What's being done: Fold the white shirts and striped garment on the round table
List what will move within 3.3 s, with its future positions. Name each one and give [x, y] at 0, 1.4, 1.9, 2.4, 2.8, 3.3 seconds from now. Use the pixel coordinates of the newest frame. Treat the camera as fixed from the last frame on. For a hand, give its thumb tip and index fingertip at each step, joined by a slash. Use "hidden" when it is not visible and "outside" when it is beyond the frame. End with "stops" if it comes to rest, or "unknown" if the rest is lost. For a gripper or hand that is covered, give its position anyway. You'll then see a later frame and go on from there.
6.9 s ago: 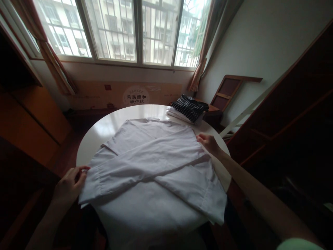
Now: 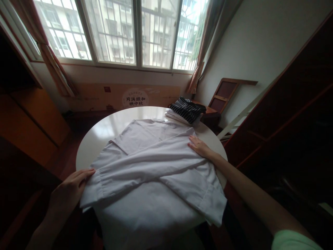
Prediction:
left hand: [87, 179]/[94, 172] [86, 177]/[94, 173] [85, 178]/[93, 173] [85, 177]/[92, 173] [97, 174]/[97, 170] [101, 171]/[90, 171]
right hand: [188, 143]/[186, 138] [190, 130]/[192, 129] [193, 129]/[194, 133] [192, 129]/[191, 133] [192, 128]/[192, 130] [193, 128]/[194, 130]

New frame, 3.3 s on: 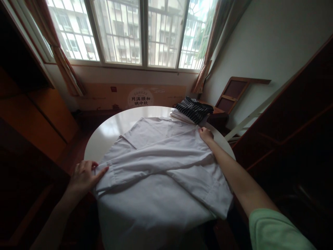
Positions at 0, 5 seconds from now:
left hand: [107, 168]/[97, 168] [96, 181]/[92, 177]

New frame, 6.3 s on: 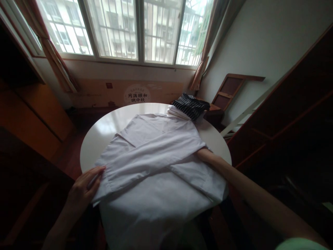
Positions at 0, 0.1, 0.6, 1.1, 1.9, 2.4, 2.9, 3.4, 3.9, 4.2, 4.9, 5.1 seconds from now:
left hand: [101, 178]/[104, 169] [101, 179]/[104, 169] [101, 179]/[105, 170] [99, 178]/[103, 171] [99, 178]/[104, 171] [99, 178]/[103, 171] [99, 178]/[104, 170] [100, 178]/[104, 170] [93, 177]/[85, 169] [91, 183]/[86, 174] [90, 182]/[89, 175] [96, 173]/[95, 165]
right hand: [191, 150]/[189, 150] [195, 153]/[193, 153] [206, 147]/[197, 142] [202, 157]/[199, 147] [195, 129]/[197, 130] [199, 128]/[201, 130] [200, 136]/[200, 140] [200, 139]/[202, 140] [199, 140]/[202, 141] [200, 140]/[202, 141] [199, 140]/[203, 142] [195, 130]/[195, 127]

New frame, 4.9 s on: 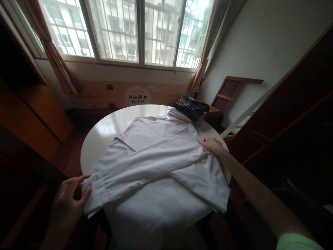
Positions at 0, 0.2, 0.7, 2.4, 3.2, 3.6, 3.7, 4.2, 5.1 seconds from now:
white long-sleeved shirt: [156, 168] [156, 168] [157, 168] [157, 169] [158, 170] [158, 169] [157, 169] [157, 170] [150, 164]
left hand: [90, 184]/[89, 177] [96, 175]/[96, 167] [98, 179]/[102, 169] [97, 175]/[91, 179] [95, 172]/[89, 178] [95, 172]/[90, 176] [95, 172]/[89, 175] [93, 172]/[86, 172] [100, 144]/[96, 146]
right hand: [199, 142]/[203, 144] [195, 132]/[195, 129] [188, 131]/[188, 128] [193, 127]/[193, 126] [194, 129]/[194, 130] [193, 143]/[194, 137] [194, 147]/[195, 141] [196, 150]/[198, 142] [199, 145]/[201, 138]

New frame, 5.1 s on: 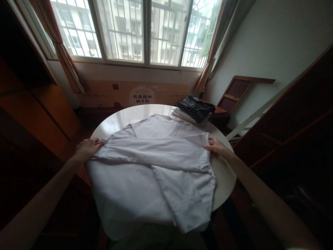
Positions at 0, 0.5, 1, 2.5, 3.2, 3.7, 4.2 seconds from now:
white long-sleeved shirt: [152, 163] [153, 164] [152, 163] [155, 158] [156, 156] [156, 160] [157, 146]
left hand: [105, 142]/[101, 144] [132, 122]/[131, 120] [136, 139]/[130, 131] [138, 218]/[154, 194] [122, 187]/[138, 180] [70, 187]/[91, 177] [88, 137]/[92, 138]
right hand: [203, 147]/[205, 139] [239, 175]/[234, 176] [204, 142]/[207, 139] [204, 199]/[194, 178] [213, 194]/[197, 178] [227, 190]/[214, 184] [231, 162]/[225, 163]

